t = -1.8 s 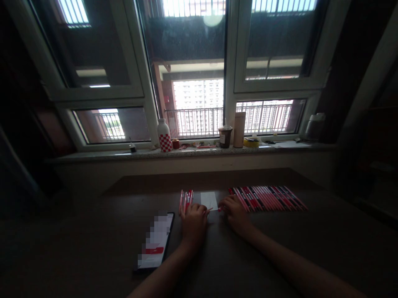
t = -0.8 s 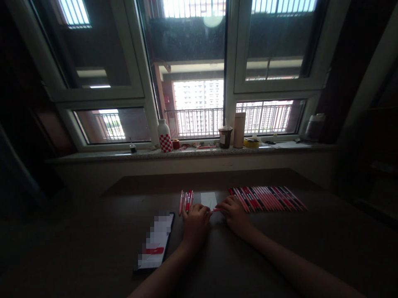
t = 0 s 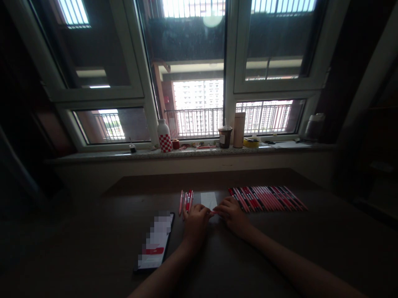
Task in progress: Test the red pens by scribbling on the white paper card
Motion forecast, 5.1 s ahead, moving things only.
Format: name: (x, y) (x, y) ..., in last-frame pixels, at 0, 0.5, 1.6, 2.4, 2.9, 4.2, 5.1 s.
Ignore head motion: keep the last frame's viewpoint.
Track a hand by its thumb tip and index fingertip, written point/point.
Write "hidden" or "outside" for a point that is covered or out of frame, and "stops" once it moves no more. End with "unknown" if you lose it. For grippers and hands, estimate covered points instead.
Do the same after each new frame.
red pen: (213, 213) (213, 210) (219, 205) (219, 202) (217, 210) (215, 212) (214, 213)
right hand: (218, 212)/(213, 211) (217, 210)/(213, 210) (223, 203)/(222, 200) (222, 202)/(220, 200) (222, 209)/(217, 208) (225, 209)/(217, 208) (219, 211)/(215, 212)

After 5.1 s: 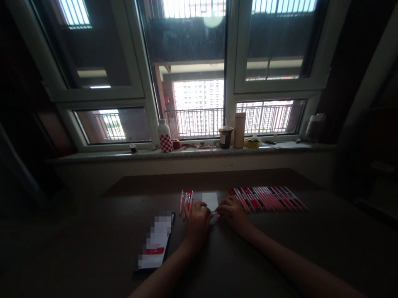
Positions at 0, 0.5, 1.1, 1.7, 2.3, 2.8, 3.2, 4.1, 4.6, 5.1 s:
left hand: (211, 215)/(210, 214) (208, 216)/(210, 210) (208, 216)/(208, 214) (207, 213)/(208, 212) (208, 213)/(209, 212) (209, 212)/(210, 212) (206, 210)/(206, 207) (208, 210)/(208, 214) (201, 211)/(204, 209) (204, 210)/(206, 209)
right hand: (219, 211)/(216, 212) (223, 208)/(218, 207) (225, 207)/(220, 207) (225, 207)/(220, 208) (222, 209)/(218, 208) (222, 210)/(218, 210) (225, 207)/(220, 207) stops

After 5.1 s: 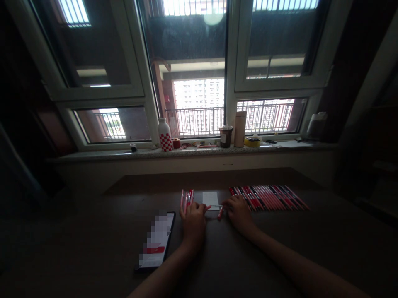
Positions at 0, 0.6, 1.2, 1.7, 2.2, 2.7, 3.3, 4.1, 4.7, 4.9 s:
right hand: (226, 206)/(222, 206) (221, 207)/(217, 207) (224, 206)/(219, 206) (221, 206)/(217, 205) (226, 208)/(221, 205) (223, 213)/(218, 214) (223, 204)/(220, 204) (227, 203)/(223, 200) (225, 204)/(220, 203) (223, 205)/(218, 204)

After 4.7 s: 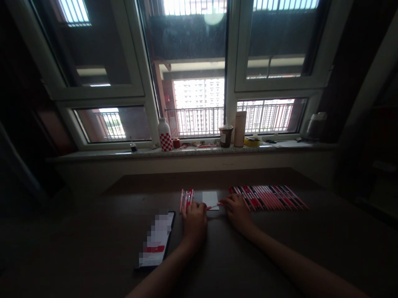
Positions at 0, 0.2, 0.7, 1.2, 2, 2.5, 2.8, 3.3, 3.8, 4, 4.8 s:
right hand: (225, 204)/(219, 202) (223, 205)/(218, 204) (221, 206)/(216, 205) (220, 207)/(216, 207) stops

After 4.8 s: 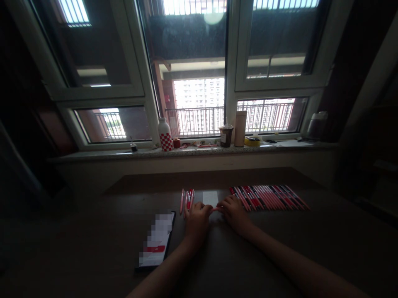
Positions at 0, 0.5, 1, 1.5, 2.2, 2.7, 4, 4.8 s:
red pen: (216, 209) (216, 210) (215, 210) (215, 210) (215, 209) (216, 208) (232, 198) (230, 203)
right hand: (218, 208)/(217, 207) (218, 210)/(217, 209) (217, 209)/(216, 207) (217, 211)/(216, 211) (217, 209)/(216, 209) (218, 208)/(218, 207) (243, 183)/(236, 192) (240, 185)/(237, 197)

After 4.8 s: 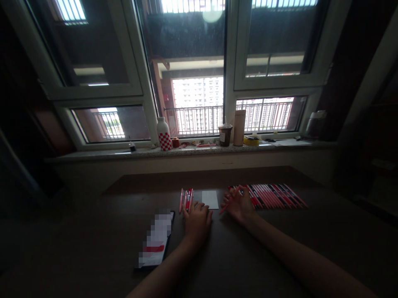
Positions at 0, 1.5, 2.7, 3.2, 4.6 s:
red pen: (229, 202) (224, 195) stops
white paper card: (210, 199) (210, 204) (214, 208) stops
right hand: (239, 184)/(236, 196) (225, 192)/(222, 193) (219, 205)/(217, 206) (219, 205)/(217, 206) (221, 203)/(220, 204)

